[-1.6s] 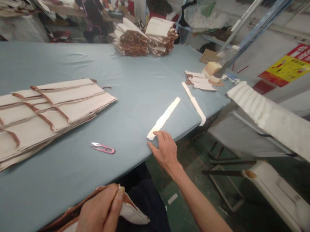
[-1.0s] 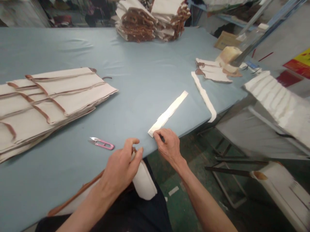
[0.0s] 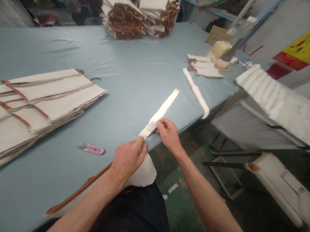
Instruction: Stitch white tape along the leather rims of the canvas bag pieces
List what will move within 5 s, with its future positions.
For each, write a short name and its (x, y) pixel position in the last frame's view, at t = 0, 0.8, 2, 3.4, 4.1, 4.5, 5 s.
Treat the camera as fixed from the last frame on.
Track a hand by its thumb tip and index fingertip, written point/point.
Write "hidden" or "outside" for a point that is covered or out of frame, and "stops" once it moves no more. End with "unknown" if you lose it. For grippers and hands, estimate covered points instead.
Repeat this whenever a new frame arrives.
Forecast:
canvas bag piece with brown leather rim: (126, 179) (137, 170) outside outside outside outside outside
white tape strip: (159, 115) (164, 111) outside outside outside outside outside
left hand: (144, 145)/(142, 144) (142, 145)/(143, 145) outside/(113, 200) outside outside outside outside
right hand: (158, 123)/(156, 128) (191, 68)/(195, 66) unknown

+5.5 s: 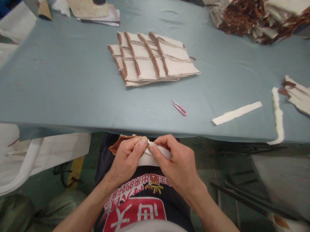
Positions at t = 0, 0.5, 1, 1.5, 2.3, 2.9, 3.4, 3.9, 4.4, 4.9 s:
canvas bag piece with brown leather rim: (144, 155) (147, 156) (148, 173) (147, 167) (155, 192) (159, 177) (163, 174) (168, 172) (167, 173) (163, 175)
white tape strip: (161, 151) (161, 150) (167, 181) (166, 172) (175, 206) (174, 190) (173, 174) (175, 171) (173, 173) (179, 195)
left hand: (146, 139)/(142, 157) (152, 150)/(145, 160) (160, 173)/(148, 182) (158, 160)/(146, 169) (156, 172)/(143, 184) (154, 158)/(146, 171) (153, 150)/(158, 156) (153, 149)/(164, 149) (156, 153)/(167, 150) (157, 151)/(152, 174)
right hand: (152, 145)/(154, 148) (150, 146)/(154, 151) (156, 169)/(154, 171) (154, 151)/(158, 161) (141, 199)/(156, 161) (154, 170)/(177, 160) (164, 153)/(175, 155) (167, 148)/(175, 153) (164, 144)/(169, 153) (170, 160)/(174, 169)

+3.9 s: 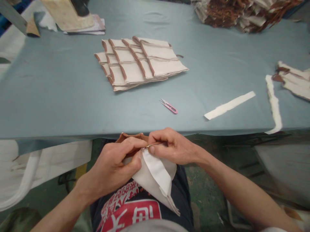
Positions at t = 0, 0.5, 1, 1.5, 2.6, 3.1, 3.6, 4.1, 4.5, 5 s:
canvas bag piece with brown leather rim: (150, 174) (149, 175) (141, 178) (141, 178) (155, 188) (169, 183) (200, 175) (194, 181) (166, 173) (154, 178)
white tape strip: (158, 172) (155, 175) (154, 197) (151, 198) (149, 215) (151, 204) (152, 194) (153, 185) (124, 196) (129, 197)
left hand: (137, 152)/(148, 151) (139, 156)/(149, 152) (133, 154)/(132, 177) (142, 168)/(137, 173) (136, 202)/(116, 192) unknown
right hand: (149, 150)/(158, 154) (142, 147)/(154, 154) (146, 162)/(154, 171) (145, 166)/(151, 170) (143, 170)/(152, 166) (173, 149)/(155, 155) (266, 107)/(230, 138) (276, 91)/(222, 137) (200, 106)/(192, 132) (160, 169)/(168, 148)

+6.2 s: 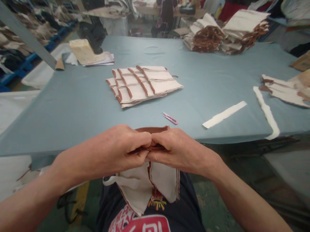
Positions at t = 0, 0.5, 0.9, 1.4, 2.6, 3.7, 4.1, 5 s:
canvas bag piece with brown leather rim: (148, 177) (150, 168) (157, 166) (153, 165) (141, 170) (144, 177) (143, 177) (139, 181)
white tape strip: (121, 181) (133, 173) (142, 169) hidden hidden hidden hidden hidden
left hand: (139, 152)/(136, 160) (140, 150)/(141, 158) (144, 150)/(151, 153) (148, 153)/(136, 163) unknown
right hand: (146, 154)/(149, 154) (157, 153)/(163, 156) (160, 152)/(161, 154) (160, 154)/(160, 162) (153, 153)/(160, 155) (143, 154)/(149, 153) (147, 149)/(148, 153) (144, 151)/(142, 155)

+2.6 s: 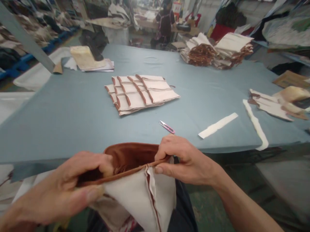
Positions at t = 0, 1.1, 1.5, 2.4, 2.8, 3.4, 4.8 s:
canvas bag piece with brown leather rim: (140, 187) (143, 194) (142, 194) (137, 198) (142, 195) (152, 186) (149, 186)
right hand: (153, 168)/(160, 169) (143, 168)/(149, 167) (147, 163)/(148, 168) (143, 165)/(141, 169) (145, 165)/(144, 167) (149, 166)/(153, 167) (144, 166)/(155, 170)

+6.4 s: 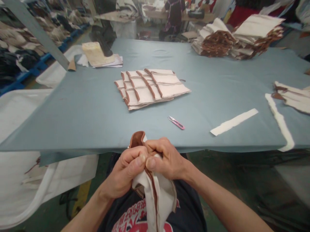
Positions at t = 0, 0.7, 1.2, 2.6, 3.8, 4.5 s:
canvas bag piece with brown leather rim: (154, 186) (142, 192) (150, 188) outside (130, 223) outside
right hand: (140, 166)/(158, 160) (173, 142)/(160, 149) (156, 178)/(166, 174) (125, 221)/(142, 212) (112, 201)/(145, 183) (46, 210)/(68, 197)

